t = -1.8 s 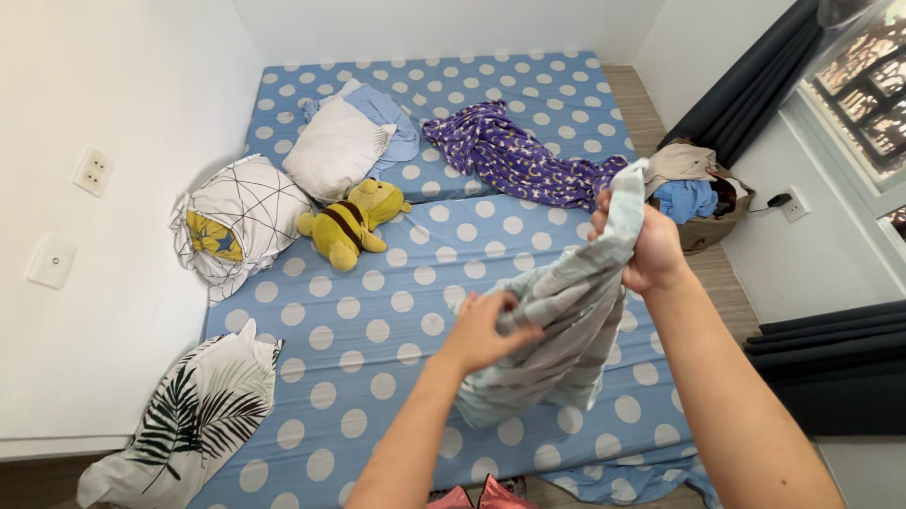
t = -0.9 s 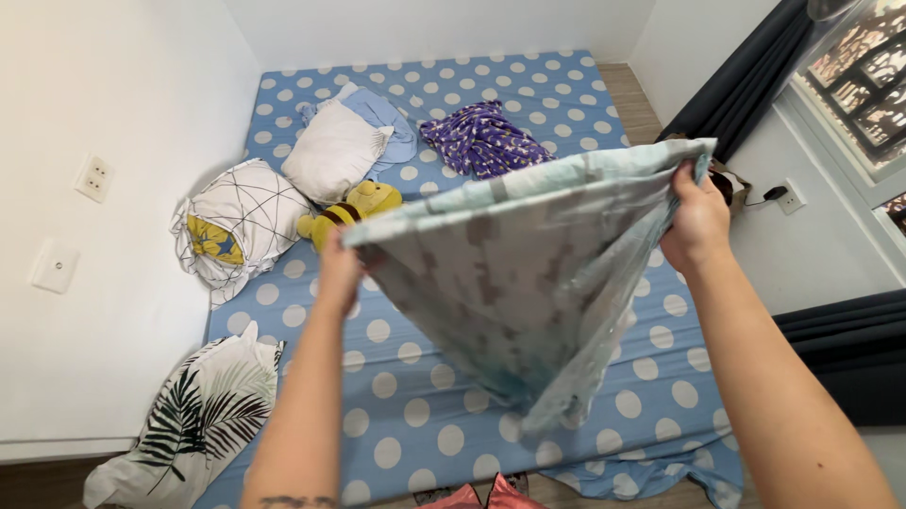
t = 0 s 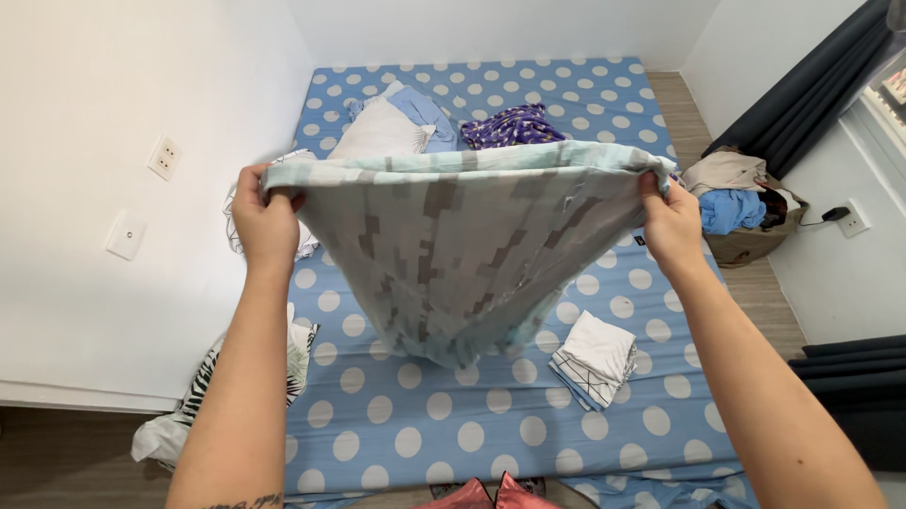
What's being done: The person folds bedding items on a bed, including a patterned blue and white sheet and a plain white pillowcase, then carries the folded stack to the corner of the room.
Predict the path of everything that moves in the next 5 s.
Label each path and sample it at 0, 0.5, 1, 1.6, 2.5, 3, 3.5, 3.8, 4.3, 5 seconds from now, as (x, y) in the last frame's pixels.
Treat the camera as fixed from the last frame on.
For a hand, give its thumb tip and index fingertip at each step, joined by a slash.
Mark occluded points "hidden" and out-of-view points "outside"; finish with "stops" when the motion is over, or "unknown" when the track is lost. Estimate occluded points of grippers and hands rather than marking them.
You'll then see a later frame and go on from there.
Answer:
light blue and grey patterned sheet: (460, 240) (484, 289) (503, 336) (487, 318) (460, 304) (448, 280) (443, 287) (441, 294) (411, 299) (371, 297)
left hand: (283, 177)/(287, 170) (444, 236)/(422, 198) (490, 272)/(495, 257) (498, 244)/(511, 220) (421, 207)/(429, 187) (426, 206)/(433, 189) (397, 204)/(409, 188) (393, 203)/(408, 188) (365, 197)/(381, 189) (214, 230)/(228, 211)
right hand: (647, 174)/(631, 183) (564, 220)/(554, 215) (519, 279)/(516, 249) (511, 316)/(507, 266) (511, 312)/(519, 298) (473, 332)/(497, 302) (485, 329)/(480, 316) (476, 334)/(466, 313) (435, 355)/(437, 334) (473, 322)/(473, 312)

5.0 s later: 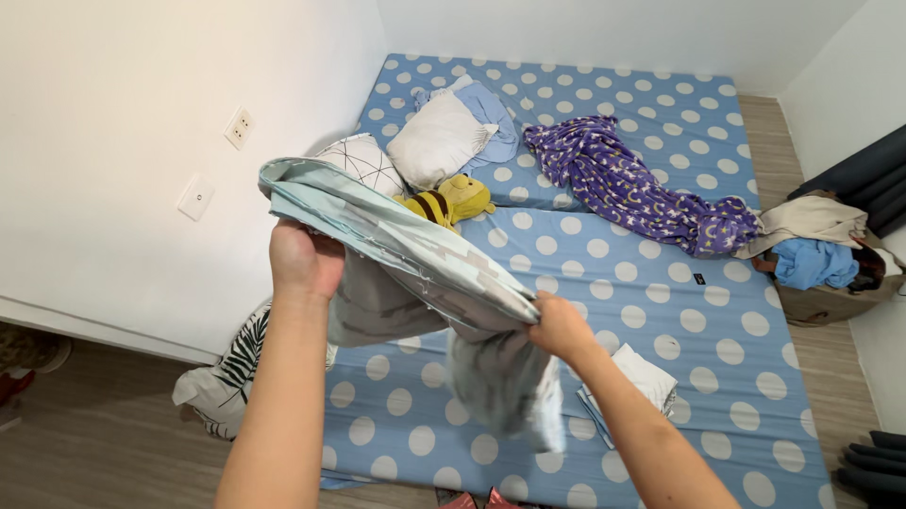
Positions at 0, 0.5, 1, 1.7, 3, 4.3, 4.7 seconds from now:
light blue and grey patterned sheet: (432, 283) (447, 294) (471, 297) (542, 315) (610, 317) (545, 317) (561, 330)
left hand: (300, 197)/(315, 181) (276, 192)/(292, 172) (354, 206)/(347, 193) (438, 275)/(437, 273) (487, 272)/(498, 276) (445, 193)/(414, 172) (468, 210)/(476, 210)
right hand: (527, 324)/(527, 314) (580, 333)/(571, 319) (596, 317)/(587, 304) (623, 217)/(609, 209) (813, 244)/(796, 232) (731, 315)/(723, 305) (757, 326)/(744, 317)

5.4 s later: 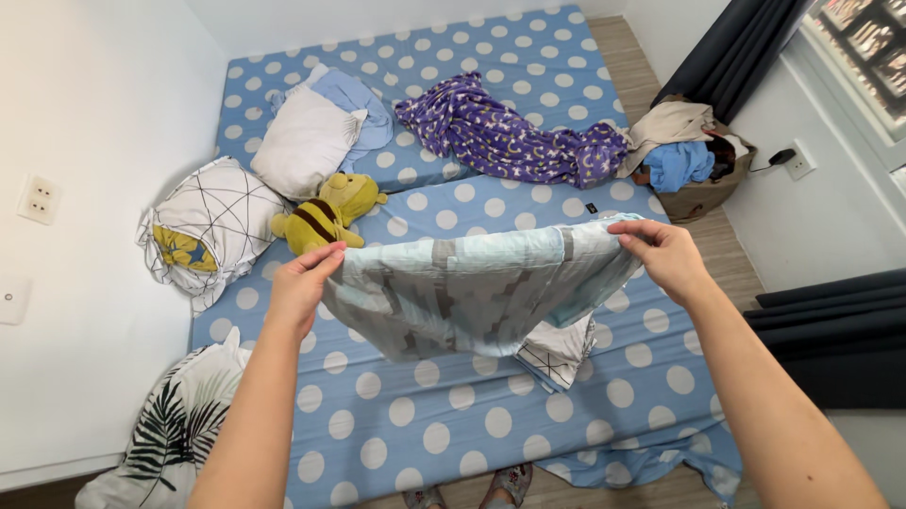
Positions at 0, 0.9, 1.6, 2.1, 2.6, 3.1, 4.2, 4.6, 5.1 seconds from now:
light blue and grey patterned sheet: (467, 290) (441, 333) (417, 309) (420, 333) (432, 348) (418, 312) (420, 316) (422, 324) (431, 347)
left hand: (340, 255)/(343, 246) (343, 295)/(341, 285) (331, 305)/(318, 285) (347, 344)/(341, 331) (361, 369)/(355, 365) (330, 288)/(327, 280) (351, 382)/(350, 378) (351, 398)/(349, 390) (364, 352)/(362, 346)
right hand: (622, 237)/(612, 231) (554, 291)/(549, 286) (509, 277)/(507, 256) (501, 304)/(497, 290) (512, 335)/(516, 327) (492, 265)/(495, 249) (497, 341)/(495, 339) (497, 351)/(497, 348) (506, 326)/(509, 321)

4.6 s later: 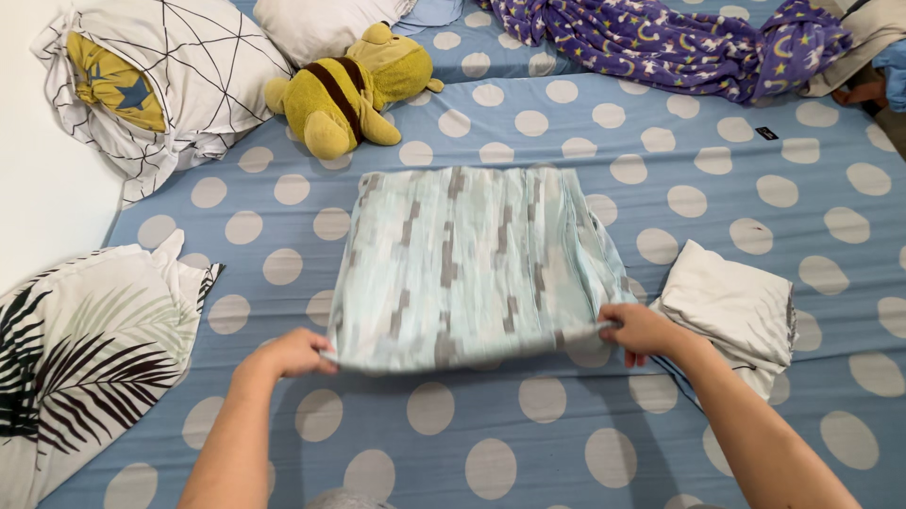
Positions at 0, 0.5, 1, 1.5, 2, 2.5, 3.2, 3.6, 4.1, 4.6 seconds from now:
light blue and grey patterned sheet: (471, 269) (479, 313) (467, 319) (465, 316) (448, 311) (418, 315) (417, 314) (408, 316) (417, 347) (388, 335)
left hand: (331, 373)/(331, 359) (366, 298)/(364, 291) (447, 323)/(447, 317) (450, 358)/(448, 352) (382, 327)/(389, 320) (337, 360)/(353, 366) (384, 379)/(357, 334) (377, 405)/(322, 374) (350, 427)/(333, 416) (299, 384)/(242, 386)
right hand: (603, 336)/(600, 332) (612, 300)/(614, 294) (584, 325)/(623, 318) (563, 340)/(581, 329) (503, 307)/(515, 271) (389, 381)/(390, 328) (492, 330)/(498, 318) (467, 342)/(480, 327) (464, 403)/(461, 402) (479, 316)/(482, 322)

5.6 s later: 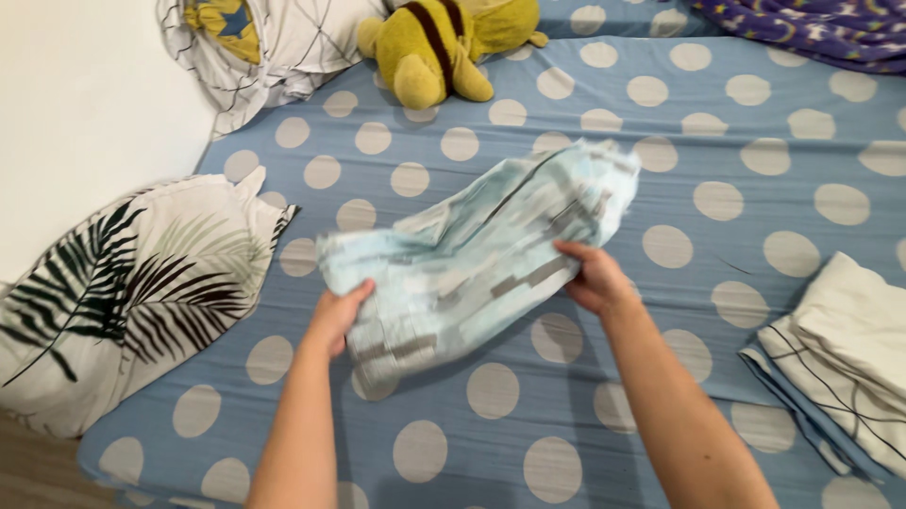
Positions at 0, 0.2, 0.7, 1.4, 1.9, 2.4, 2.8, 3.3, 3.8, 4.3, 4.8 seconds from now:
light blue and grey patterned sheet: (474, 266) (522, 220) (571, 284) (570, 284) (586, 280) (542, 261) (522, 279) (512, 265) (506, 282) (506, 317) (539, 292)
left hand: (371, 282)/(368, 275) (401, 220)/(396, 212) (445, 292)/(420, 277) (452, 307)/(428, 282) (454, 325)/(438, 296) (450, 292)/(453, 297) (463, 294)/(459, 295) (466, 279)/(466, 257) (449, 316)/(431, 319) (429, 299)/(430, 290) (458, 263)/(481, 254)
right hand: (557, 244)/(551, 238) (630, 225)/(614, 215) (675, 347)/(669, 348) (718, 324)/(713, 316) (688, 298)/(734, 283) (559, 315)/(556, 272) (488, 375)/(476, 337) (581, 300)/(580, 287) (567, 323)/(577, 308) (547, 401)/(541, 394) (620, 337)/(651, 257)

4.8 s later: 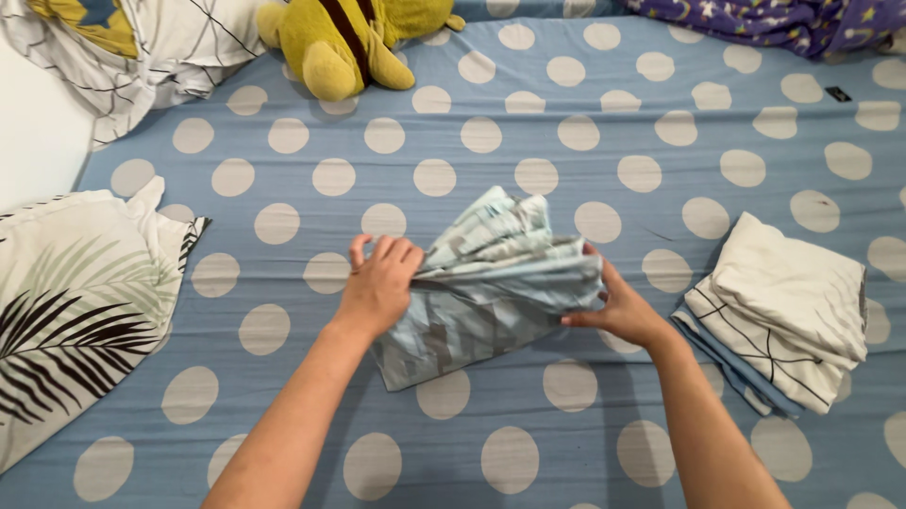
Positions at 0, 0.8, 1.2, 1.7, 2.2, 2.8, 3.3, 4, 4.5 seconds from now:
light blue and grey patterned sheet: (481, 290) (506, 344) (526, 357) (524, 364) (519, 360) (532, 356) (520, 362) stops
left hand: (394, 268)/(418, 257) (424, 251)/(431, 243) (417, 291)/(424, 281) (421, 314)/(420, 313) (411, 291)/(414, 286) (475, 328)/(483, 319) (464, 337)/(452, 306) (507, 345)/(488, 341) (370, 273)/(362, 279)
right hand: (563, 325)/(585, 243) (576, 274)/(567, 285) (604, 282)/(607, 274) (577, 286)/(581, 280) (597, 261)/(605, 262) (523, 322)/(515, 325) (556, 311)/(575, 280) (564, 311)/(584, 284) (565, 313)/(584, 286)

